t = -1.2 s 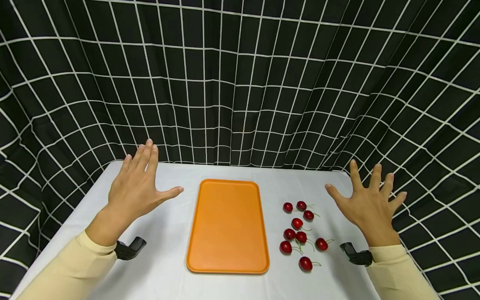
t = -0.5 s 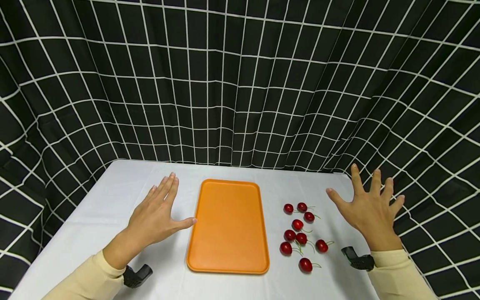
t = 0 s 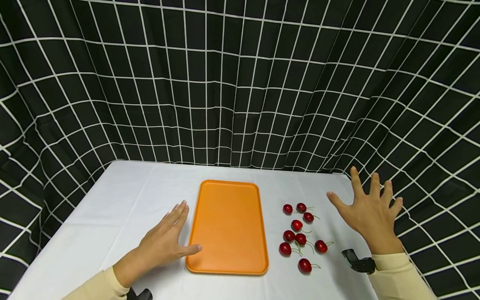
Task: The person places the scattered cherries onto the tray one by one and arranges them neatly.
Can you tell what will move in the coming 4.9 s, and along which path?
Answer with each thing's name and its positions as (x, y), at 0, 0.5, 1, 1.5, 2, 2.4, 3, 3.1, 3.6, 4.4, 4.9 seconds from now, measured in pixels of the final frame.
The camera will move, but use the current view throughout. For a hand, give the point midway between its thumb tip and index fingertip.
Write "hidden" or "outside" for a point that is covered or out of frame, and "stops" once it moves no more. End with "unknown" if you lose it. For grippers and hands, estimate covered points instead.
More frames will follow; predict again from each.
red cherry with stem: (305, 266) (305, 266) (305, 266) (305, 266) (305, 266) (305, 266) (306, 268) (305, 267) (304, 267) (285, 215) (252, 186)
left hand: (198, 226) (202, 245) (202, 250) unknown
right hand: (347, 181) (347, 182) (351, 182) (360, 191) (345, 222) (329, 248) (315, 267) (314, 267) (315, 269) (297, 216) (265, 187)

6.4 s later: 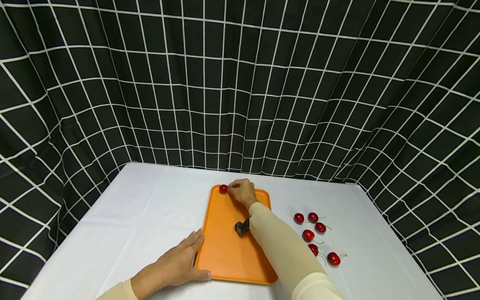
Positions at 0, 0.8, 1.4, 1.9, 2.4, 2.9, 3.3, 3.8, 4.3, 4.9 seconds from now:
red cherry with stem: (334, 259) (334, 259) (334, 259) (334, 259) (334, 259) (334, 259) (334, 259) (334, 259) (335, 258) (341, 234)
right hand: (232, 188) (232, 188) (240, 174) (269, 170) (328, 181) (346, 202) (347, 229) (345, 254) (345, 257) (351, 233)

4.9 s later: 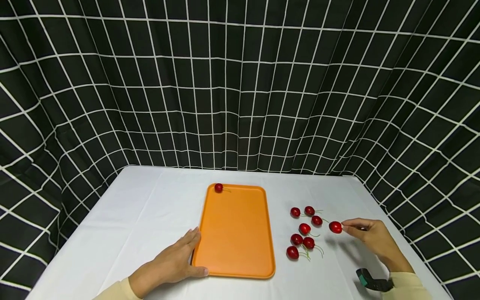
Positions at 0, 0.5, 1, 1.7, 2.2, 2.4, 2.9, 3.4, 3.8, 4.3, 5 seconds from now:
red cherry with stem: (335, 227) (329, 197) (305, 181) (258, 167) (228, 169) (220, 174) (217, 189) (217, 196) stops
right hand: (346, 225) (341, 197) (319, 180) (271, 166) (239, 169) (232, 174) (227, 188) (226, 193) (226, 193) (228, 191) (246, 164)

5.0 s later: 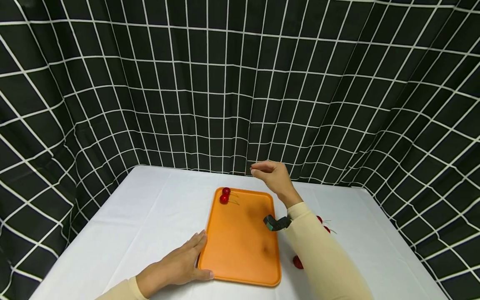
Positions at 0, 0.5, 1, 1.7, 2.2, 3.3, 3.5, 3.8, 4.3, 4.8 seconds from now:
red cherry with stem: (312, 238) (312, 238) (312, 238) (312, 238) (312, 237) (322, 214) (317, 205) (299, 188) (264, 175) (233, 181)
right hand: (256, 169) (310, 165) (341, 196) (329, 237) (325, 245) (336, 221) (331, 211) (314, 195) (277, 182) (246, 186)

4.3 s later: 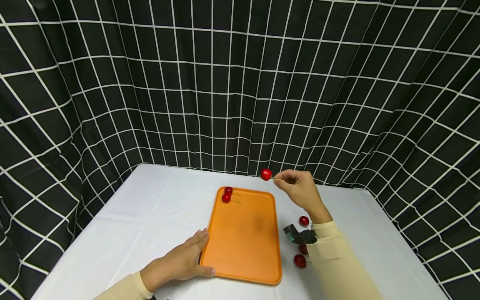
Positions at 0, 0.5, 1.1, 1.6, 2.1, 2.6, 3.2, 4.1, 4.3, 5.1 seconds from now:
red cherry with stem: (266, 174) (235, 179) (225, 197) (224, 205) stops
right hand: (280, 182) (249, 185) (236, 200) (236, 206) (235, 206) (244, 198) (262, 177) (349, 186) (355, 195) (339, 224)

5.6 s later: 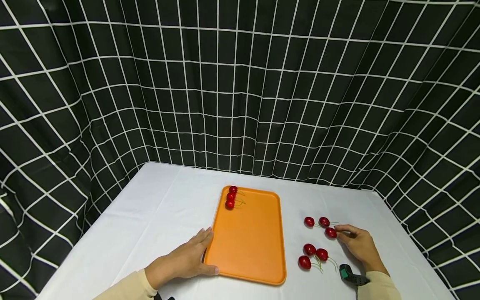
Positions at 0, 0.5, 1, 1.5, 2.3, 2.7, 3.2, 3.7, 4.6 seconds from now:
red cherry with stem: (331, 232) (329, 231) (335, 222) (334, 197) (284, 170) (260, 173) (236, 189) (228, 205) (227, 213)
right hand: (341, 232) (340, 232) (345, 222) (346, 198) (298, 170) (273, 174) (247, 189) (240, 204) (237, 213)

